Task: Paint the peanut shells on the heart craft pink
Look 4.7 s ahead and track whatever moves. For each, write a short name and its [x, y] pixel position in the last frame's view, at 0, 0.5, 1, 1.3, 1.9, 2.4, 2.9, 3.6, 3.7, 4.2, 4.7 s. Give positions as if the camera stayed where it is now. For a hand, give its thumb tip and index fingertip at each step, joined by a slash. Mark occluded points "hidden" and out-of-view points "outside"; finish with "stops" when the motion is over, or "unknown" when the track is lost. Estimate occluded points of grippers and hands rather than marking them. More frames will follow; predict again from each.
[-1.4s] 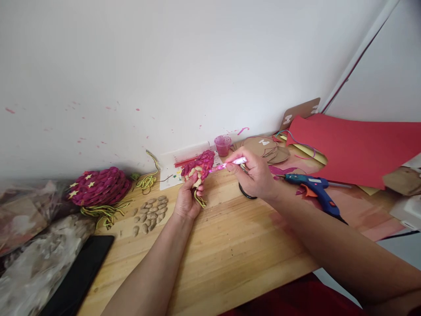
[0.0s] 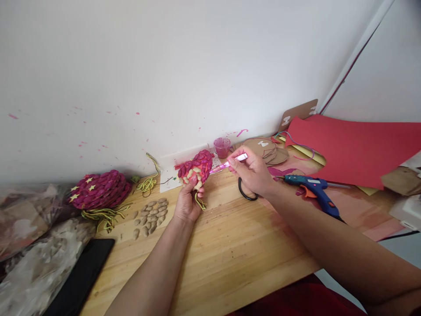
pink peanut-shell heart craft: [196, 168] [195, 168] [192, 167] [192, 166] [190, 166] [187, 166] [191, 165] [197, 168] stops
white and pink paintbrush: [228, 163] [228, 164] [230, 163] [231, 162] [243, 144] [224, 140] [226, 133] [192, 156] stops
left hand: [198, 175]/[195, 177] [199, 174]/[196, 178] [200, 174]/[200, 178] [202, 174]/[199, 173] [198, 171]/[198, 172] [196, 171]/[196, 171] [192, 170]/[199, 171] [202, 173]/[205, 178] stops
right hand: [229, 158]/[231, 161] [229, 159]/[230, 161] [230, 159]/[231, 161] [230, 159]/[232, 161] [239, 138]/[243, 142] [222, 141]/[224, 141] [223, 130]/[227, 134] [189, 157]/[188, 155] [189, 159]/[188, 158] stops

